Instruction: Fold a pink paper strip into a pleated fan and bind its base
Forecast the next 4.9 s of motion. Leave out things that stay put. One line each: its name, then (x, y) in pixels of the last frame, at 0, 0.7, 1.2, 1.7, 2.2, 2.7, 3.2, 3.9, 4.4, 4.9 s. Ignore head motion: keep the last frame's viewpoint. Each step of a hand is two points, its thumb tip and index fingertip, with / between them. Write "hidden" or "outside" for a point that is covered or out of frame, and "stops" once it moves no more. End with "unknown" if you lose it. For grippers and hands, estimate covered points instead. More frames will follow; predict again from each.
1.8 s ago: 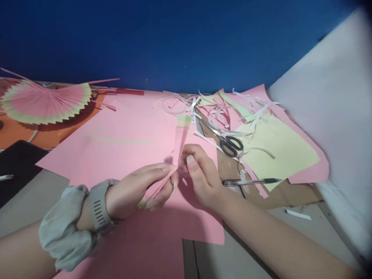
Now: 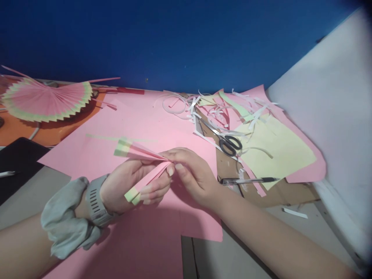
pleated pink paper with yellow-green edges: (160, 161) (162, 166) (174, 159) (178, 163) (178, 170) (174, 167) (170, 163) (170, 162) (169, 167) (166, 175)
left hand: (160, 156)/(165, 180) (167, 159)/(164, 180) (172, 156)/(171, 178) (177, 169)/(176, 184) (179, 169)/(181, 186) (180, 168)/(178, 172) (170, 156)/(178, 166) (168, 159)/(175, 165) (172, 166)/(171, 167) (171, 158)/(171, 165)
right hand: (178, 168)/(161, 160) (183, 158)/(165, 156) (175, 155)/(171, 158) (176, 158)/(179, 173) (181, 155)/(180, 162) (174, 159)/(179, 163) (176, 153)/(179, 159) (174, 158)/(179, 167) (172, 163)/(176, 171) (172, 166)/(177, 175)

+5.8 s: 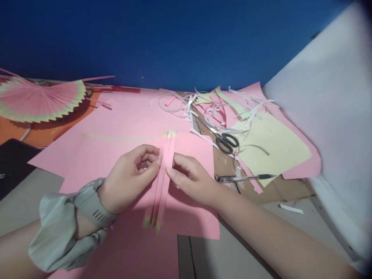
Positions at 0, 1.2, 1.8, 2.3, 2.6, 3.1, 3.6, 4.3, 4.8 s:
pleated pink paper with yellow-green edges: (163, 174) (162, 173) (162, 178) (163, 179) (161, 182) (160, 180) (163, 165) (164, 151) (167, 144)
left hand: (163, 162)/(163, 155) (170, 163)/(168, 158) (164, 162)/(162, 168) (169, 166)/(164, 170) (170, 165)/(168, 167) (158, 151)/(168, 142) (163, 155)/(161, 164) (164, 156)/(164, 165) (159, 153)/(160, 173)
right hand: (167, 170)/(173, 178) (167, 166)/(176, 177) (169, 154)/(182, 166) (170, 154)/(180, 166) (171, 153)/(178, 163) (180, 143)/(186, 157) (166, 159)/(167, 167) (168, 159)/(170, 168) (181, 145)/(185, 163)

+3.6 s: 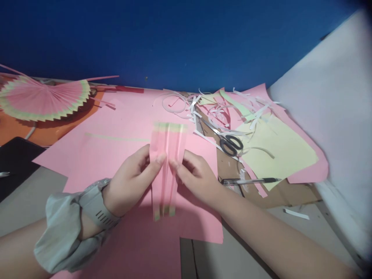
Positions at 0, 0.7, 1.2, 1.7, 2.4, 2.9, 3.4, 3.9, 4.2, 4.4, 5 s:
pleated pink paper with yellow-green edges: (167, 167) (168, 153) (171, 146) (171, 155) (174, 152) (166, 152) (171, 152) (167, 152) (166, 170) (171, 167) (183, 113)
left hand: (167, 157)/(165, 166) (168, 157)/(168, 166) (164, 154)/(163, 175) unknown
right hand: (171, 160)/(170, 169) (172, 161)/(174, 169) (185, 147)/(189, 165) (189, 143)/(194, 164) (189, 143)/(189, 160) (172, 155)/(170, 156) (179, 151)/(190, 134) (172, 164)/(171, 160) (161, 198)/(162, 178) (166, 176)/(165, 173) (203, 139)/(201, 137)

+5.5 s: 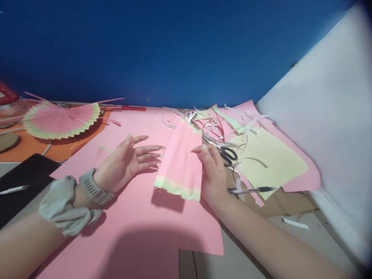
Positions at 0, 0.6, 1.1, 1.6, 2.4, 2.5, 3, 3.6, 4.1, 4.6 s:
pleated pink paper with yellow-green edges: (183, 161) (169, 165) (162, 159) (166, 154) (163, 148) (160, 147) (175, 129) (163, 143) (160, 136) (160, 135)
left hand: (138, 135)/(150, 138) (154, 153)/(167, 151) (134, 138)/(137, 153) (141, 143)/(141, 154) (134, 141)/(133, 150) (131, 139)/(130, 146) (116, 162)/(146, 152) (149, 154)/(144, 162) (138, 139)/(140, 142) (139, 138)/(141, 142)
right hand: (202, 148)/(196, 154) (184, 155)/(186, 147) (198, 149)/(196, 163) (203, 146)/(198, 156) (187, 155)/(186, 169) (189, 155)/(191, 171) (189, 150)/(189, 149) (195, 148)/(192, 148) (190, 149)/(190, 162) (196, 148)/(196, 161)

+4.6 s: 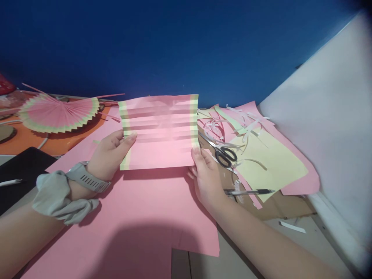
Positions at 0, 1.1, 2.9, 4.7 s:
pleated pink paper with yellow-green edges: (160, 133) (159, 127) (178, 134) (192, 153)
right hand: (195, 147)/(195, 161) (184, 151)/(181, 143) (201, 146)/(198, 141) (206, 149)/(203, 144)

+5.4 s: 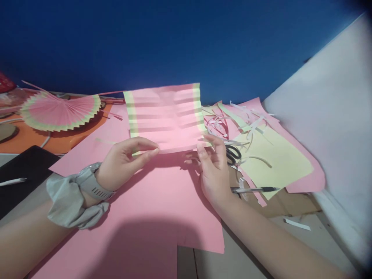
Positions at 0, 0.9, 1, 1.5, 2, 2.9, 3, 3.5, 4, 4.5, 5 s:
pleated pink paper with yellow-green edges: (166, 119) (168, 133) (166, 133) (168, 140) (165, 140) (165, 140) (164, 140) (165, 143) (161, 144) (164, 146) (143, 253)
left hand: (156, 151)/(157, 149) (155, 151)/(152, 154) (152, 149)/(151, 145) (149, 156)/(154, 139) (161, 164)/(158, 165) (162, 165)/(160, 159) (161, 163)/(160, 159) (162, 167)/(159, 165) (161, 166)/(156, 162) (162, 167)/(156, 165) (143, 210)/(107, 212)
right hand: (201, 146)/(205, 136) (177, 161)/(174, 154) (176, 162)/(172, 157) (175, 165)/(175, 163) (174, 164)/(178, 167) (177, 162)/(173, 162) (175, 164)/(171, 160) (175, 163)/(174, 165) (174, 167)/(172, 159) (174, 164)/(175, 169) (173, 226)/(180, 222)

